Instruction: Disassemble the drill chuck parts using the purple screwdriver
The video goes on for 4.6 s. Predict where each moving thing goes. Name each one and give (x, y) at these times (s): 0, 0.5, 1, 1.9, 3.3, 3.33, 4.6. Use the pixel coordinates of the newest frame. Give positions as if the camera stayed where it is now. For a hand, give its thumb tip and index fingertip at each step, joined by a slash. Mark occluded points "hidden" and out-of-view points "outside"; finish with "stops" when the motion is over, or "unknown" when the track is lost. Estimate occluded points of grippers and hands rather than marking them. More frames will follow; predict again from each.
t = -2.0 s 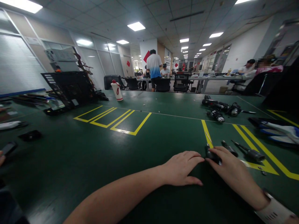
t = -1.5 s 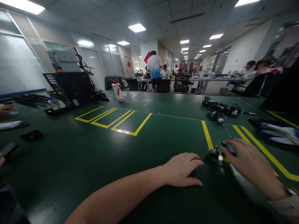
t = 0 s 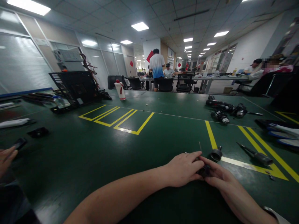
purple screwdriver: (205, 167) (208, 168) (231, 165) (229, 172) (212, 180) (212, 180) (226, 173)
metal chuck body with shank: hidden (193, 159) (189, 149) (186, 150) stops
left hand: (204, 180)/(203, 168) (202, 182)/(202, 169) (195, 155)/(193, 147) (187, 154)/(190, 143) (190, 155)/(191, 149) (190, 155)/(191, 149) (188, 156)/(190, 147)
right hand: (205, 176)/(196, 156) (208, 177)/(198, 157) (223, 158)/(219, 161) (216, 159)/(221, 178) (203, 179)/(198, 177) (203, 179)/(199, 177) (214, 163)/(217, 179)

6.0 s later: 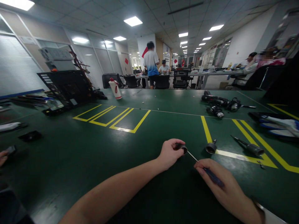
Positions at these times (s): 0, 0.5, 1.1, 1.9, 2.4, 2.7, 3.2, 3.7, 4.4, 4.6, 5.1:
purple screwdriver: (208, 172) (229, 169) (229, 161) (224, 167) (224, 161) (216, 165) (212, 170) (210, 173) (208, 175) (208, 175) (210, 177)
left hand: (184, 151)/(185, 143) (183, 150)/(185, 143) (184, 150)/(186, 144) (183, 151)/(184, 139) (184, 150)/(184, 136) (188, 153)/(188, 142) stops
right hand: (200, 171)/(196, 173) (217, 161)/(214, 171) (216, 149)/(216, 159) (210, 158)/(216, 172) (217, 153)/(214, 159) (208, 163)/(202, 164) (202, 169)/(197, 167) (202, 172)/(196, 169) (201, 174)/(196, 173) (201, 174)/(197, 174) (202, 176)/(196, 173)

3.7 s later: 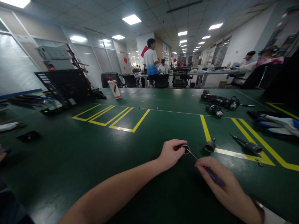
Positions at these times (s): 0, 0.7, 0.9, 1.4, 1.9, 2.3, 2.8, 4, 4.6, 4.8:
purple screwdriver: (209, 171) (207, 173) (207, 173) (209, 175) (210, 168) (217, 146) (218, 144) (203, 160) (200, 163) (215, 161)
metal chuck body with shank: (185, 149) (185, 149) (185, 149) (184, 149) (183, 149) (184, 145) (193, 144) (194, 147) stops
metal chuck body with shank: (210, 146) (210, 146) (210, 146) (210, 146) (210, 146) (211, 146) (214, 148) (190, 161) (185, 154) (176, 145)
left hand: (185, 149)/(189, 142) (184, 148)/(189, 142) (184, 147)/(189, 142) (183, 148)/(188, 143) (182, 148)/(186, 142) (183, 149)/(186, 138) (193, 148)/(196, 138) (188, 167)/(196, 158) (185, 165)/(188, 160) (179, 155)/(186, 152)
right hand: (201, 171)/(195, 168) (200, 172)/(195, 172) (200, 173)/(196, 172) (201, 175)/(195, 172) (204, 167)/(198, 161) (208, 148)/(207, 138) (210, 148)/(210, 140) (194, 165)/(192, 155) (194, 170)/(190, 156) (205, 159)/(201, 157)

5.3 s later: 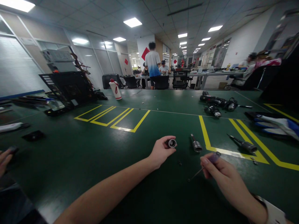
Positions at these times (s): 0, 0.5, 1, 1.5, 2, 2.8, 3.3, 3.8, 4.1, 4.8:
purple screwdriver: (208, 163) (205, 165) (206, 164) (205, 161) (202, 165) (199, 171) (203, 165) (202, 164) stops
metal chuck body with shank: (171, 144) (173, 145) (174, 145) (174, 146) (176, 149) (177, 151) (174, 147) (175, 147) (174, 146) (177, 147)
left hand: (176, 151)/(176, 138) (175, 150)/(177, 139) (175, 149)/(176, 139) (175, 150)/(176, 138) (178, 152)/(180, 141) (178, 150)/(182, 143) (176, 149)/(178, 141) (177, 150)/(176, 140) (176, 149)/(175, 140) (178, 151)/(178, 141)
right hand: (201, 158)/(201, 169) (197, 159)/(199, 171) (198, 158)/(201, 172) (200, 152)/(199, 160) (196, 165)/(189, 160) (193, 172)/(186, 163) (197, 163)/(193, 168) (197, 160)/(194, 168) (197, 156)/(195, 164) (198, 163)/(192, 158)

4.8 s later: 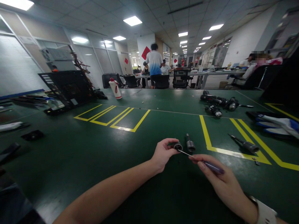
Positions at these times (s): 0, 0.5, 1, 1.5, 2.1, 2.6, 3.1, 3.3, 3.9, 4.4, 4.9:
purple screwdriver: (205, 164) (199, 172) (198, 173) (199, 172) (203, 163) (203, 164) (204, 164) (205, 165) (204, 164) (207, 165) (206, 170)
metal chuck body with shank: (178, 147) (177, 149) (177, 151) (177, 150) (176, 153) (175, 153) (177, 154) (180, 157) (178, 154) (178, 149) (180, 152)
left hand: (179, 151)/(178, 141) (178, 152)/(179, 143) (179, 152)/(180, 145) (179, 152)/(179, 145) (177, 153)/(178, 147) (177, 154)/(179, 147) (178, 154)/(180, 147) (181, 158)/(182, 150) (179, 155)/(181, 147) (178, 151)/(178, 141) (181, 154)/(182, 143)
right hand: (199, 164)/(193, 159) (193, 172)/(185, 164) (194, 173)/(184, 164) (193, 174)/(186, 165) (197, 159)/(193, 165) (196, 161)/(192, 166) (197, 162)/(194, 168) (198, 162)/(194, 167) (198, 161)/(194, 165) (201, 162)/(196, 164) (199, 169)/(192, 162)

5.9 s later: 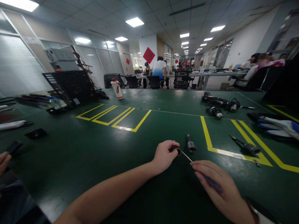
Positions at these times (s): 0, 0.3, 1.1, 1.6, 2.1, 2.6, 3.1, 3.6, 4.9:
purple screwdriver: (205, 177) (196, 174) (202, 178) (209, 185) (208, 182) (207, 174) (205, 168) (206, 175) (204, 169)
metal chuck body with shank: (176, 149) (168, 141) (173, 145) (175, 154) (180, 164) (178, 159) (177, 160) (178, 163) (177, 158)
left hand: (177, 150)/(180, 144) (169, 144)/(171, 133) (173, 150)/(174, 142) (184, 160)/(178, 157) (183, 166)/(182, 163) (181, 162)/(181, 160) (178, 162)/(180, 161) (178, 163)/(180, 162) (179, 161)/(180, 159)
right hand: (199, 176)/(189, 166) (193, 175)/(184, 170) (195, 180)/(186, 173) (206, 192)/(196, 182) (197, 176)/(191, 180) (198, 171)/(192, 173) (199, 162)/(191, 166) (196, 172)/(191, 174) (197, 167)/(190, 165)

